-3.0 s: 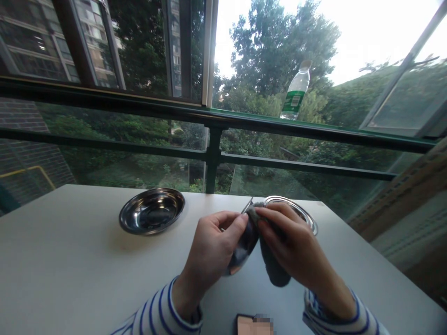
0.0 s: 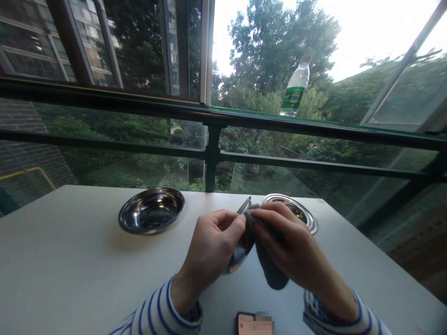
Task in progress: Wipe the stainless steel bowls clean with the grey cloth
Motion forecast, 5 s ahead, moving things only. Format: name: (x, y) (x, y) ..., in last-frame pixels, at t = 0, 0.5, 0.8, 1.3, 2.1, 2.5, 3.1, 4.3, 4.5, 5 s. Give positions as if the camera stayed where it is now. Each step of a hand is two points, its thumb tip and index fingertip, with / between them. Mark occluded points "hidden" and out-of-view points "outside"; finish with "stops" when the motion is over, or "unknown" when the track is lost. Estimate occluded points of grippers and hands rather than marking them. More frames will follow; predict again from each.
stainless steel bowl: (244, 238) (247, 240) (247, 240) (242, 240) (239, 238) (243, 239) (237, 239) stops
grey cloth: (267, 255) (272, 248) (271, 248) (268, 253) (264, 253) (267, 251) (263, 253) (259, 252) (262, 247) (263, 251)
left hand: (248, 216)/(251, 227) (248, 217)/(252, 228) (248, 216)/(251, 226) (247, 216)/(250, 226) (246, 214)/(248, 224) (247, 216)/(250, 225) (245, 212)/(250, 219) stops
right hand: (259, 225)/(249, 213) (262, 218)/(253, 208) (260, 220)/(251, 210) (259, 226)/(248, 214) (257, 225)/(247, 212) (259, 221)/(250, 210) (255, 228)/(244, 215) (253, 231)/(241, 218) (255, 223)/(246, 210) (255, 226)/(244, 214)

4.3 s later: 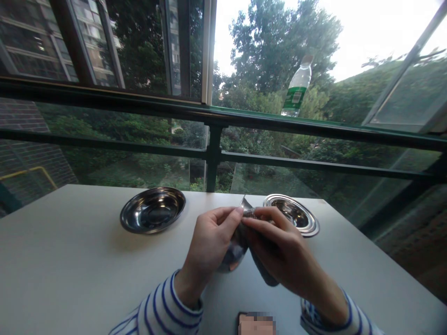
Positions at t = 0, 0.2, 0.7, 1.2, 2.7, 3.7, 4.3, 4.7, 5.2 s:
grey cloth: (261, 252) (264, 247) (264, 251) (258, 252) (264, 250) (269, 248) (266, 249) (267, 247) (270, 248)
left hand: (245, 208)/(250, 216) (245, 210)/(252, 216) (245, 211)/(250, 217) (245, 210)/(251, 217) (246, 210)/(248, 230) (249, 215)/(255, 226) (248, 213)/(256, 220) (248, 213)/(255, 224) (248, 214)/(256, 226)
right hand: (254, 231)/(242, 218) (257, 223)/(248, 210) (257, 226)/(246, 214) (255, 231)/(244, 217) (258, 227)/(246, 214) (259, 223)/(249, 211) stops

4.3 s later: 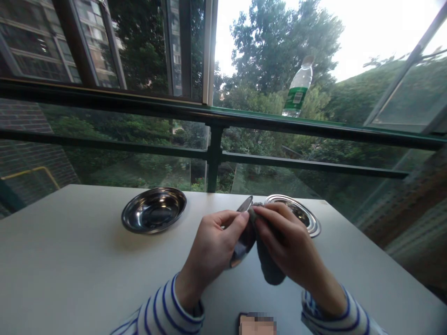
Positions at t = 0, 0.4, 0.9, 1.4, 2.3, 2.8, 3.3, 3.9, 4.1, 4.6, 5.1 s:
stainless steel bowl: (243, 236) (244, 237) (244, 239) (240, 238) (240, 240) (239, 237) (236, 234) (232, 227) (233, 229) (233, 222) (240, 219)
grey cloth: (267, 250) (268, 249) (270, 249) (263, 253) (259, 216) (257, 214) (256, 221) (255, 226) (255, 220) (246, 225) (255, 218)
left hand: (249, 214)/(257, 221) (249, 214)/(256, 225) (249, 215)/(257, 227) (245, 212)/(249, 229) (246, 213)/(246, 234) (243, 210)/(246, 225) (236, 206)/(237, 222) (228, 200)/(233, 213) (232, 201)/(239, 211) (238, 204)/(246, 217) (241, 209)/(247, 223)
right hand: (259, 223)/(250, 211) (260, 222)/(251, 211) (261, 222)/(252, 210) (257, 228)/(246, 213) (260, 226)/(249, 213) (260, 226)/(249, 212) (256, 231)/(244, 216) (247, 243)/(236, 227) (253, 230)/(243, 213) (246, 244)/(233, 230) (251, 231)/(242, 216)

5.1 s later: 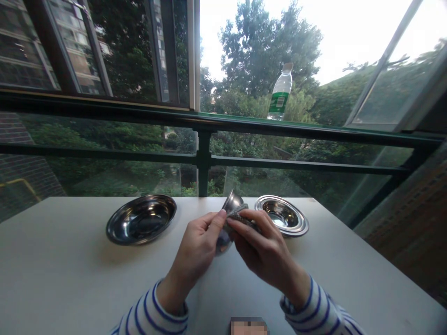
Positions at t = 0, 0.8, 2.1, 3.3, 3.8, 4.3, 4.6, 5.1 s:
stainless steel bowl: (228, 223) (235, 229) (223, 227) (218, 219) (220, 211) (211, 204) (212, 203) (222, 209)
grey cloth: (242, 221) (260, 227) (249, 213) (264, 229) (265, 224) (252, 203) (228, 226) (235, 226)
left hand: (228, 213)/(235, 227) (232, 219)/(236, 240) (211, 203)/(218, 209) (191, 199)/(203, 195) (185, 197)/(196, 187) (178, 198)/(188, 183) (179, 199)/(190, 186) (198, 204)/(208, 195)
right hand: (239, 234)/(229, 220) (256, 218)/(246, 205) (250, 220)/(239, 208) (262, 205)/(253, 191) (263, 206)/(258, 188) (251, 225)/(247, 204) (222, 253)/(207, 246) (223, 252)/(208, 247)

